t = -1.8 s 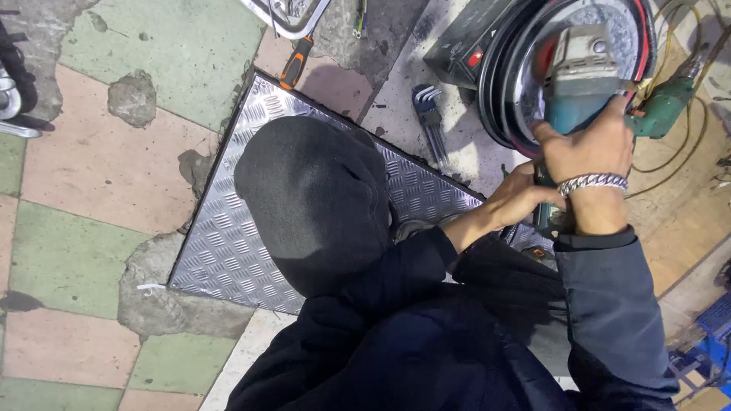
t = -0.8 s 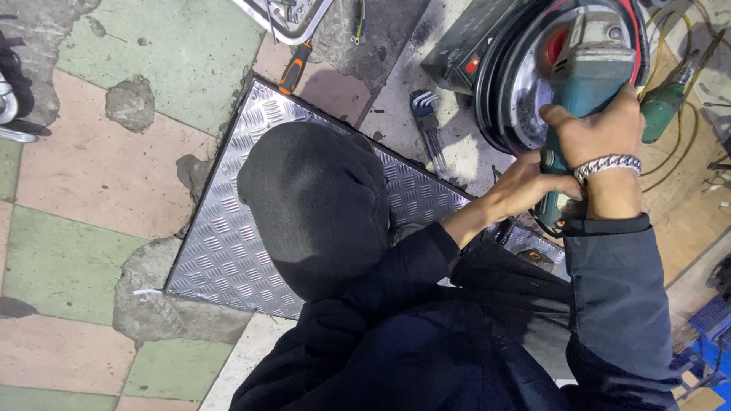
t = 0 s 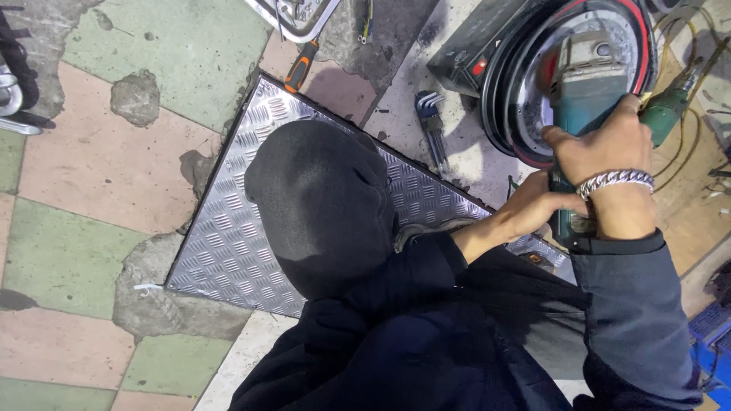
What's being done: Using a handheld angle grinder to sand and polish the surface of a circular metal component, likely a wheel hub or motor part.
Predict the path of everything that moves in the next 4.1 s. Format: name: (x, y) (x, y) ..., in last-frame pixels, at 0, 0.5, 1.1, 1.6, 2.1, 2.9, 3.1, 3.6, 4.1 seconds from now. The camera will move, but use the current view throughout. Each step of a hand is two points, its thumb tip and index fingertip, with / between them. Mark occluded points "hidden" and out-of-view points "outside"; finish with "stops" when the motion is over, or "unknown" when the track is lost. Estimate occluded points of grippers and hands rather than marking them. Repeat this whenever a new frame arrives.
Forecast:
teal angle grinder with red wire brush: (585, 120) (564, 151) (563, 149) (546, 145) (538, 143) (533, 151) (517, 150) (517, 153) (517, 157)
left hand: (580, 206)/(588, 203) (562, 237)/(567, 216) (550, 234)/(560, 202) (532, 226)/(545, 209) (532, 228)/(540, 203) (522, 232)/(525, 200) (505, 231)/(516, 209) (501, 237)/(513, 217) (504, 236)/(517, 216)
right hand: (555, 132)/(614, 114) (542, 164)/(589, 140) (539, 163)/(595, 148) (530, 154)/(581, 143) (523, 153)/(569, 140) (519, 158)/(567, 145) (508, 157)/(553, 141) (512, 158)/(553, 145) (509, 163)/(554, 144)

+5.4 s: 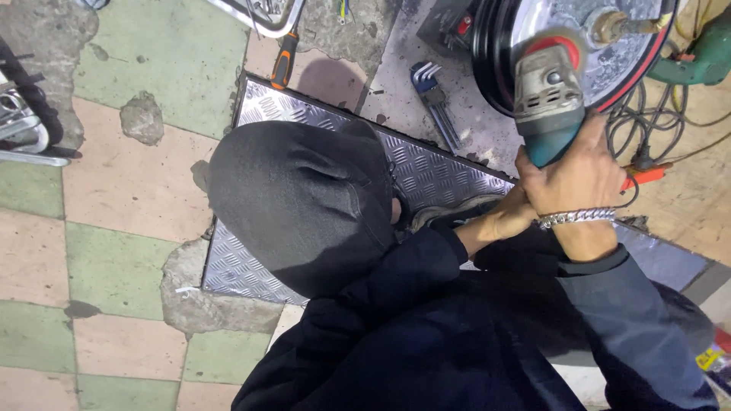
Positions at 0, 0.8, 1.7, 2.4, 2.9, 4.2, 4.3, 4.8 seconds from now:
teal angle grinder with red wire brush: (552, 137) (557, 134) (604, 154) (520, 130) (535, 128) (539, 126) (539, 124) (540, 136)
left hand: (557, 216)/(571, 194) (558, 212)/(580, 177) (582, 255)/(584, 205) (500, 222)/(493, 182) (513, 216)/(494, 175) (507, 168)/(483, 169) (510, 169)/(481, 172) (509, 178)/(483, 175)
right hand: (530, 145)/(585, 120) (530, 146)/(590, 126) (572, 158)/(617, 139) (507, 119)/(515, 114) (538, 123)/(533, 111) (594, 124)/(540, 108) (590, 125)/(533, 112) (594, 132)/(535, 122)

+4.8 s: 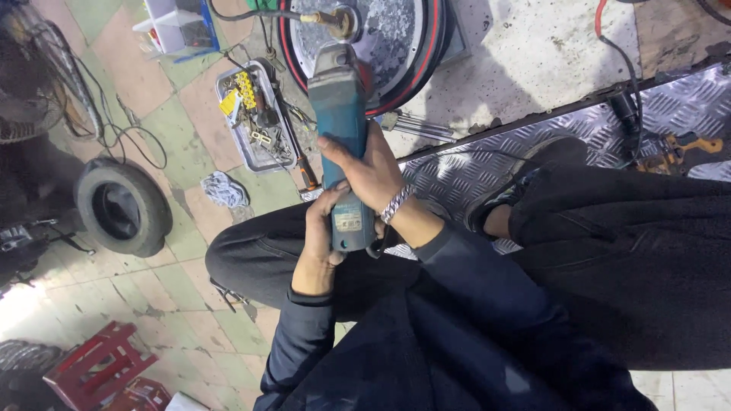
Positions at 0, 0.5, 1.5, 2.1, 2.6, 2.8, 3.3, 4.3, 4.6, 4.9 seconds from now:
teal angle grinder with red wire brush: (343, 139) (362, 142) (416, 97) (429, 81) (430, 73) (408, 80) (393, 88) (360, 107) (363, 110) (367, 117)
left hand: (341, 187)/(356, 185) (372, 188)/(383, 181) (422, 146)/(450, 119) (452, 135)/(470, 102) (449, 125)/(473, 93) (441, 123)/(457, 103) (432, 144)/(441, 124) (389, 174)/(386, 154) (389, 178)/(388, 160) (397, 185)/(392, 159)
right hand: (309, 138)/(348, 125) (327, 143)/(360, 129) (407, 98)/(423, 86) (418, 85)/(435, 76) (418, 79)/(444, 49) (398, 90)/(411, 70) (379, 113)/(387, 80) (322, 121)/(366, 89) (330, 118)/(369, 84) (335, 131)/(377, 92)

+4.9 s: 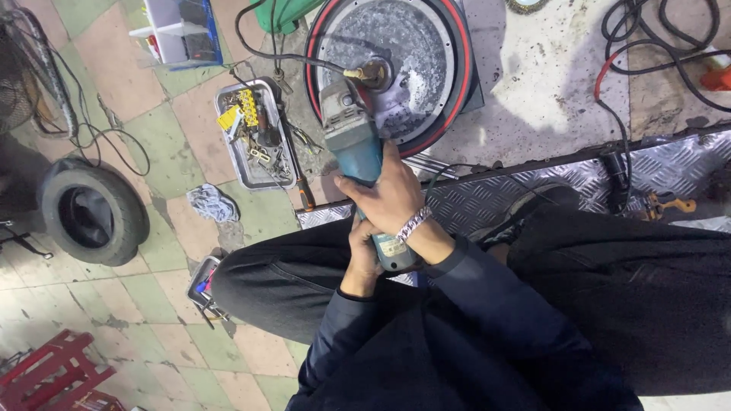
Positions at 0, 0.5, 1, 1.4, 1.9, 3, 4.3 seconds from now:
teal angle grinder with red wire brush: (362, 167) (387, 175) (405, 170) (402, 167) (414, 158) (407, 166) (405, 172)
left hand: (382, 228)/(378, 202) (413, 242)/(411, 212) (433, 233)/(431, 217) (433, 233)/(430, 224) (436, 215)/(443, 210) (434, 227)/(436, 217) (432, 227)/(435, 218)
right hand: (336, 183)/(374, 149) (351, 197)/(383, 166) (369, 183)/(398, 160) (366, 184)/(400, 161) (383, 173)/(417, 150) (374, 183)/(412, 155) (370, 185)/(410, 161)

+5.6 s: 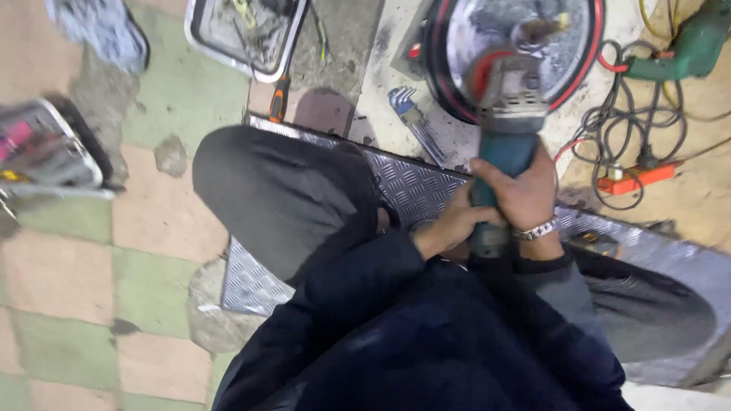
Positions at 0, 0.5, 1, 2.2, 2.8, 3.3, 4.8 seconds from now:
teal angle grinder with red wire brush: (506, 146) (524, 152) (541, 139) (464, 107) (616, 157) (584, 146) (530, 170)
round hub motor wheel with red-striped rim: (514, 37) (514, 37) (514, 37) (514, 37) (514, 37) (506, 49) (528, 54)
left hand: (505, 222)/(503, 198) (521, 213)/(516, 199) (547, 200)/(541, 193) (414, 161)/(414, 150) (517, 171)/(503, 162) outside (552, 158)/(530, 169)
right hand: (468, 163)/(510, 140) (498, 142)/(517, 142) (518, 129)/(536, 126) (499, 101)/(510, 100) (583, 156)/(599, 141) (561, 155)/(576, 141) (500, 167)/(523, 160)

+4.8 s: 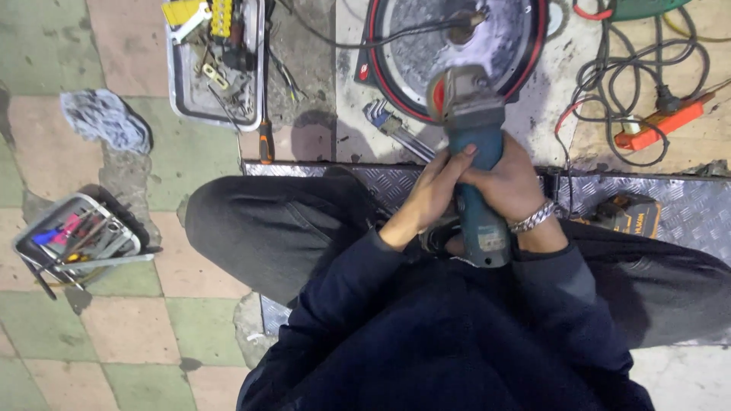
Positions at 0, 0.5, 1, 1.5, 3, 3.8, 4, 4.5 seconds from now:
teal angle grinder with red wire brush: (475, 155) (471, 153) (471, 152) (463, 149) (444, 131) (415, 132) (420, 138) (421, 143)
left hand: (480, 143)/(479, 153) (462, 138)/(483, 172) (457, 143)/(477, 161) (449, 137)/(474, 163) (433, 115)/(455, 154) (408, 107)/(414, 117) (418, 107)/(404, 112) (418, 105)/(413, 115)
right hand: (445, 159)/(474, 145) (447, 157)/(475, 144) (443, 168)/(472, 145) (439, 158)/(468, 143) (411, 137)/(438, 121) (394, 130)/(409, 106) (411, 128)/(422, 115) (413, 135)/(420, 119)

